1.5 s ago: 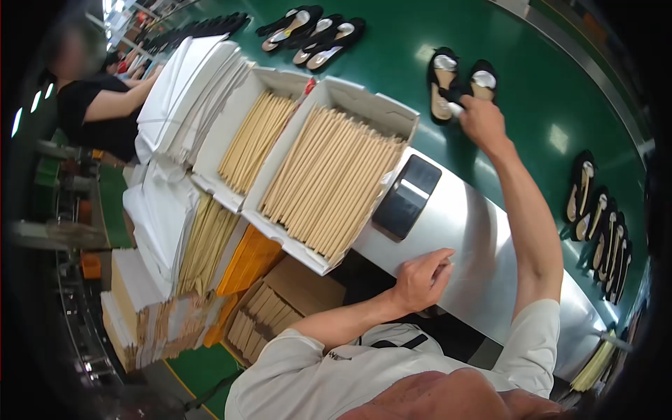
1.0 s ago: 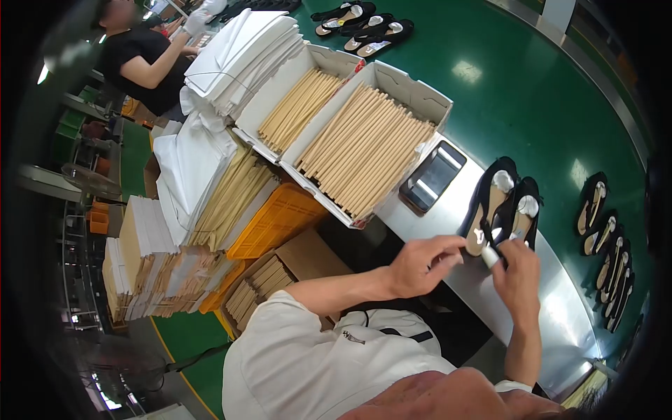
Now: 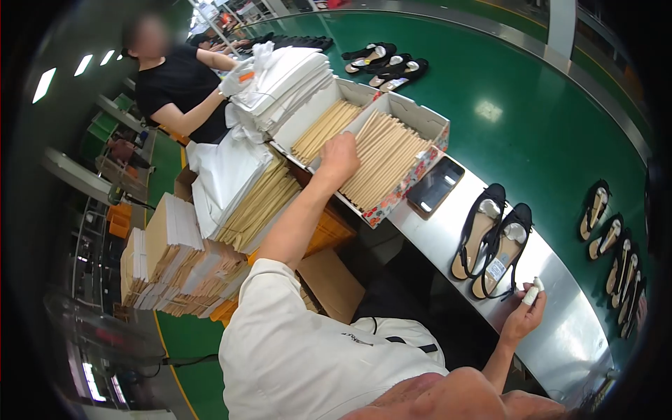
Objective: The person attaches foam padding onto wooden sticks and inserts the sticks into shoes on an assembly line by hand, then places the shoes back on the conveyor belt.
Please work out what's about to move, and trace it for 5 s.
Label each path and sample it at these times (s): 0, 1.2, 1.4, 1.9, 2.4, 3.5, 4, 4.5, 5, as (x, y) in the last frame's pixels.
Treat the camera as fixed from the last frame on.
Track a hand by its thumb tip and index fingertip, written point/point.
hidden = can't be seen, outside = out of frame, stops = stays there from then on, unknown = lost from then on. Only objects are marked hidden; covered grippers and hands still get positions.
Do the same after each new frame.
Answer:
black slingback shoe: (504, 251) (504, 251) (507, 249) (508, 246) (508, 244) (510, 239) (511, 238) (511, 237) (509, 245)
wooden stick: hidden (502, 279) (504, 280) (503, 272) (503, 268) (505, 260) stops
wooden stick: hidden (477, 254) (505, 275) (515, 291) (514, 276) (521, 260) (519, 252) (519, 251) (521, 258)
left hand: (347, 151)/(347, 147) (475, 283)/(478, 277) (478, 294)/(485, 287) (483, 294)/(493, 286) (487, 293)/(494, 281) (493, 289)/(489, 283) (494, 290)/(490, 282) (490, 287)/(489, 279) (495, 285)/(491, 284)
right hand: (533, 291)/(535, 280) (467, 331)/(465, 327) (477, 325)/(469, 325) (483, 315)/(476, 316) (484, 310)/(478, 311) (487, 311)/(482, 305) (485, 309)/(482, 304) (482, 305)/(478, 303) (491, 302)/(492, 296)

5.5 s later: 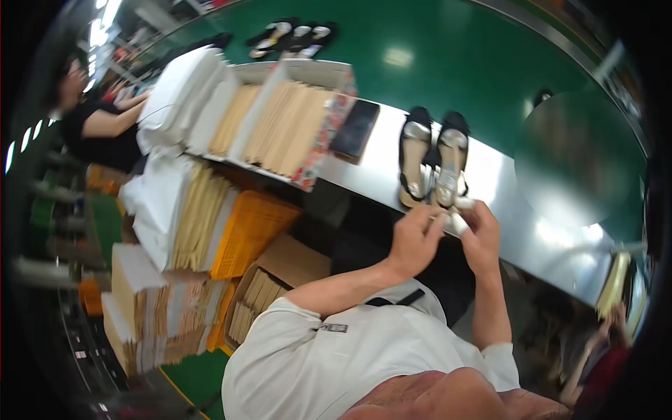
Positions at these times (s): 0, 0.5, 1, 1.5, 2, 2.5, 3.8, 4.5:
wooden stick: (430, 194) (413, 192) (415, 188) (416, 194) (411, 204) (410, 198) (420, 175) (419, 169)
left hand: (442, 218)/(443, 214) (447, 202)/(450, 200) (448, 204)/(448, 201) (447, 208)/(445, 204) (443, 208)/(448, 209) (427, 215)/(436, 217) (409, 198)/(416, 178) (419, 196)/(413, 191)
right hand: (458, 220)/(459, 208) (458, 217)/(458, 206) (462, 209)/(460, 199) (456, 221)/(455, 204) (456, 210)/(462, 191) (466, 231)/(465, 222) (421, 217)/(416, 221) (417, 210)/(413, 215)

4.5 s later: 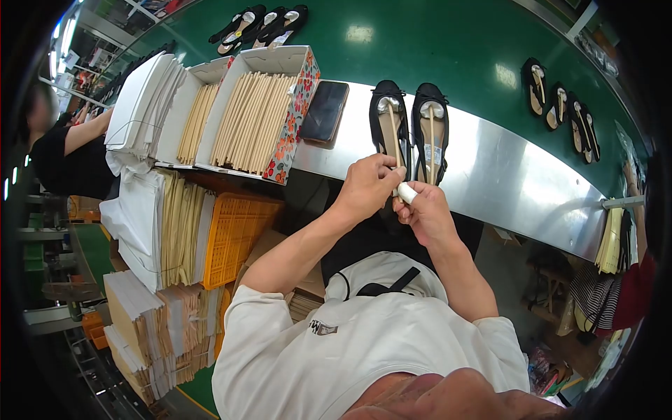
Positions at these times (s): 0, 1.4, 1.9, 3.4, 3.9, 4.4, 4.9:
black slingback shoe: (430, 133) (430, 133) (430, 133) (430, 133) (430, 133) (430, 133) (430, 118)
wooden stick: (433, 145) (433, 145) (433, 145) (433, 145) (433, 145) (433, 145) (432, 123)
wooden stick: (397, 145) (408, 133) (406, 135) (396, 137) stops
left hand: (400, 173)/(394, 169) (387, 173)/(389, 174) (396, 169)/(406, 170) (387, 176)/(398, 174) (390, 176)/(399, 177) (395, 176)/(404, 179) (408, 177)/(415, 183)
right hand: (401, 188)/(397, 194) (410, 181)/(405, 166) (406, 186)/(403, 177) (414, 196)/(399, 177) (408, 202)/(395, 185) (440, 186)/(431, 169) (427, 156)/(418, 139)

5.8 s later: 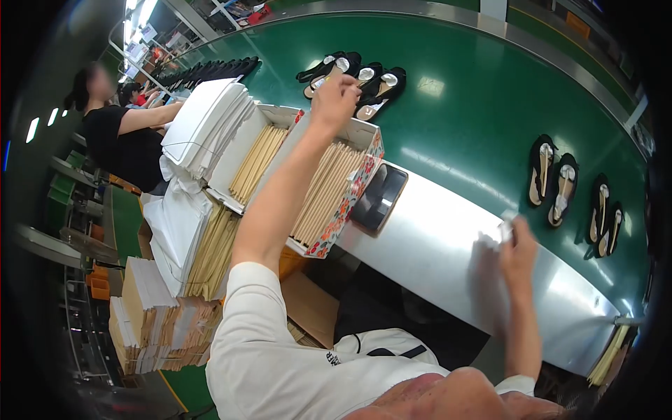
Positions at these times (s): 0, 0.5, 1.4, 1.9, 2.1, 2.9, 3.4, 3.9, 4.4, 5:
black slingback shoe: (366, 81) (368, 82) (460, 232) (453, 241) stops
black slingback shoe: (382, 92) (383, 96) (486, 260) (482, 255) (482, 256) (482, 253) (480, 245) (482, 241) (488, 250) (488, 243)
bunch of wooden sticks: hidden hidden hidden hidden (262, 154) (236, 136) (364, 229) (423, 268) (452, 276) (505, 286)
left hand: (354, 88)/(352, 84) (360, 95)/(359, 92) (465, 288)/(467, 274) (256, 157)/(253, 150) (259, 173)/(250, 170) (239, 161)/(234, 158) (380, 263)/(383, 260) (432, 294)/(443, 293) (455, 304)/(468, 303) (472, 302)/(479, 294)
right hand: (509, 228)/(508, 218) (477, 241)/(479, 234) (508, 263)/(508, 242) (512, 271)/(509, 251) (510, 271)/(508, 253) (509, 270)/(506, 253) (496, 259)/(503, 238) (506, 257)/(515, 235) (440, 337)/(437, 330) (469, 331)/(462, 332)

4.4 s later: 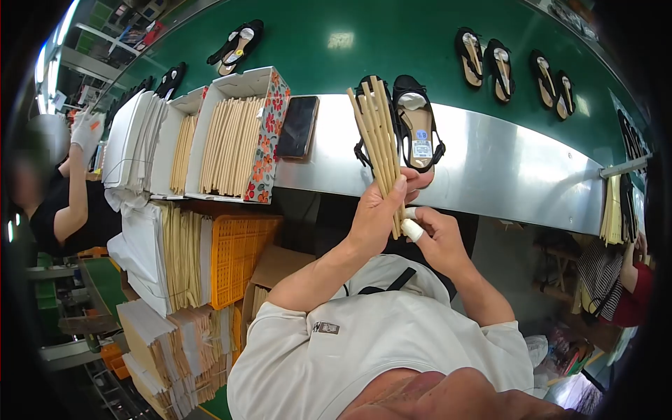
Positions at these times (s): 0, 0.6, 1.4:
bunch of wooden sticks: (382, 152) (449, 147) (447, 145)
left hand: (399, 177)/(415, 174) (422, 176)/(425, 165) (423, 182)/(426, 165)
right hand: (408, 227)/(403, 221) (436, 207)/(430, 213) (440, 196)/(436, 206)

